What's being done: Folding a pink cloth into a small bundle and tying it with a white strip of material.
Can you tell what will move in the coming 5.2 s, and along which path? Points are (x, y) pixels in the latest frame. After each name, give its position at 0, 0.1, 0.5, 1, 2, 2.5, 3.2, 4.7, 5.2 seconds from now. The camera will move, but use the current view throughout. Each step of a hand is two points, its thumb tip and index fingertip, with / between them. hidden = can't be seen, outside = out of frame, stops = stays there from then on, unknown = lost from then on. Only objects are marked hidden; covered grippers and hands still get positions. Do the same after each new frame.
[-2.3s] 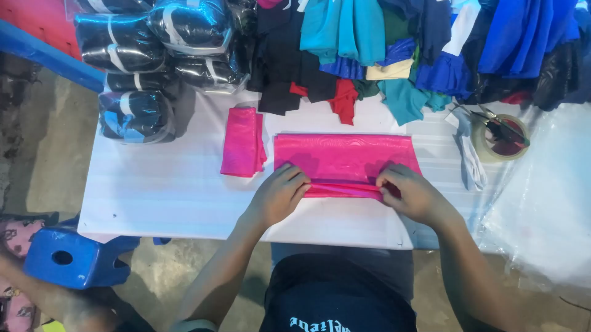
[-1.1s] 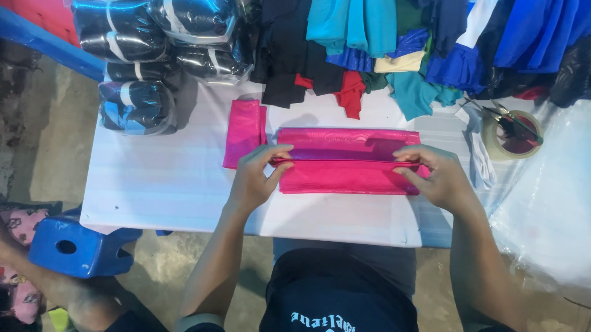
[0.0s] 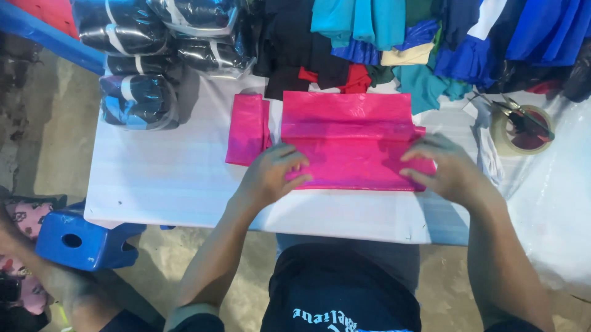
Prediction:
large shiny pink cloth: (349, 143) (350, 145) (352, 151) (351, 175) (350, 177) (351, 178) (351, 171) stops
left hand: (310, 175)/(305, 168) (301, 199)/(305, 183) (294, 198)/(298, 199) (289, 243)/(289, 236) (300, 174)/(305, 171) (303, 121)/(306, 121) (306, 196)/(305, 188) (301, 121)/(310, 117) (298, 118)/(304, 106)
right hand: (404, 175)/(403, 164) (401, 203)/(403, 193) (410, 199)/(407, 197) (407, 254)/(407, 248) (408, 180)/(409, 180) (410, 129)/(410, 128) (398, 182)/(403, 176) (411, 126)/(413, 127) (410, 124)/(410, 117)

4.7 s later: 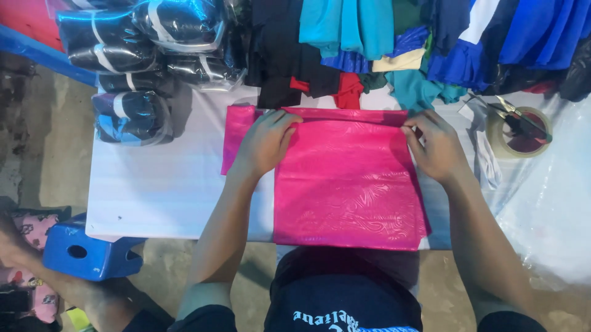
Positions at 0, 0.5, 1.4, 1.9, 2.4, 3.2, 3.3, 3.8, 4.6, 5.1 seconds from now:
left hand: (292, 127)/(302, 123) (290, 125)/(295, 112) (318, 202)/(307, 167) (321, 205)/(308, 166) (303, 144)/(303, 126) (302, 123)/(306, 120) (306, 128)/(311, 122) (304, 159)/(311, 149) (294, 131)/(298, 128) (295, 136)/(299, 136)
right hand: (405, 127)/(407, 128) (403, 125)/(404, 118) (375, 227)/(377, 210) (359, 224)/(362, 190) (393, 155)/(395, 140) (366, 130)/(364, 114) (360, 130)/(354, 115) (364, 142)/(365, 137) (383, 142)/(379, 135) (389, 140)/(389, 130)

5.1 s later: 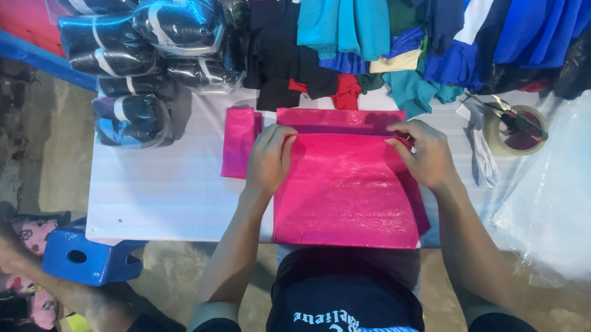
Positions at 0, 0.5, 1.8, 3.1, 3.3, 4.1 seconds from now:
large shiny pink cloth: (345, 179) (345, 181) (346, 199) (345, 179) stops
left hand: (294, 137)/(297, 137) (287, 167)/(285, 159) (274, 183)/(284, 169) (283, 117)/(289, 111) (284, 116)/(289, 110) (334, 229)/(329, 188)
right hand: (387, 140)/(387, 130) (414, 160)/(417, 158) (425, 199)/(429, 193) (402, 120)/(401, 113) (399, 120)/(399, 115) (346, 234)/(352, 197)

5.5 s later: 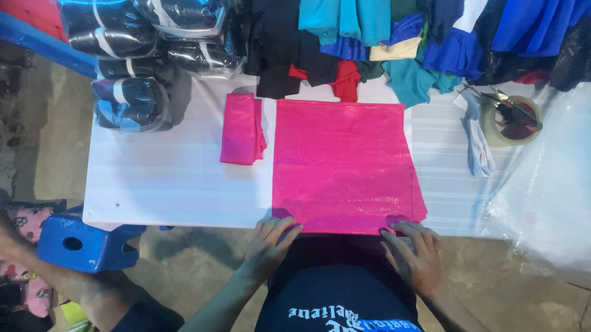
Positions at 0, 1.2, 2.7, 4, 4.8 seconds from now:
left hand: (295, 236)/(299, 226) (293, 224)/(298, 218) (310, 105)/(316, 93) (403, 102)/(420, 95) (410, 94)/(412, 99)
right hand: (383, 246)/(386, 231) (418, 231)/(418, 224) (439, 101)/(445, 97) (412, 154)/(430, 147) (409, 141)/(421, 134)

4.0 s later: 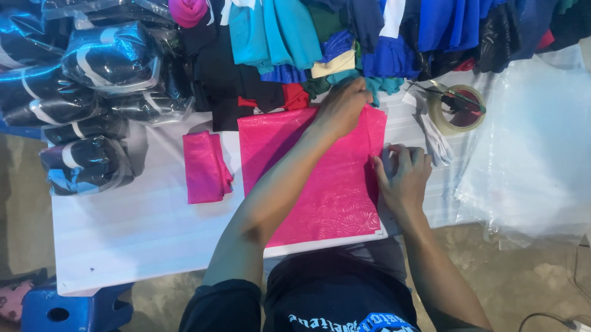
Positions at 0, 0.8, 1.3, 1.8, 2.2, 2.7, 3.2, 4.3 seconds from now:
left hand: (357, 109)/(371, 100) (360, 103)/(363, 107) (360, 105)/(362, 108) (357, 113)/(364, 113) (360, 112)/(365, 109) (354, 112)/(362, 115) (361, 163)/(375, 137) (352, 155)/(371, 138)
right hand: (375, 159)/(391, 148) (369, 147)/(378, 138) (362, 152)/(362, 146) (383, 157)/(374, 153) (368, 169)/(378, 157) (365, 189)/(368, 175) (370, 206)/(367, 189) (371, 236)/(369, 226)

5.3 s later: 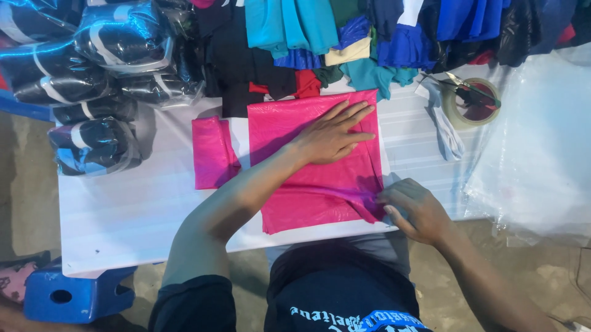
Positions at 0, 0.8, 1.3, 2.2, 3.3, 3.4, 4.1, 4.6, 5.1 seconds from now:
large shiny pink cloth: (318, 168) (316, 171) (317, 170) (316, 169) (316, 169) (315, 168) (317, 168) (319, 168) (318, 150)
left hand: (356, 145)/(373, 138) (354, 145)/(371, 137) (355, 147)/(371, 138) (355, 147)/(372, 138) (355, 146)/(373, 137) (355, 145)/(374, 137) (356, 145)/(373, 137) (354, 145)/(370, 138) (362, 170)/(357, 138)
right hand: (383, 206)/(381, 201) (279, 251)/(274, 232) (304, 266)/(281, 258) (382, 217)/(388, 203) (382, 185)/(387, 182) (383, 187)/(388, 183) (383, 202)/(367, 193) (384, 175)/(380, 174) (380, 153)/(374, 139)

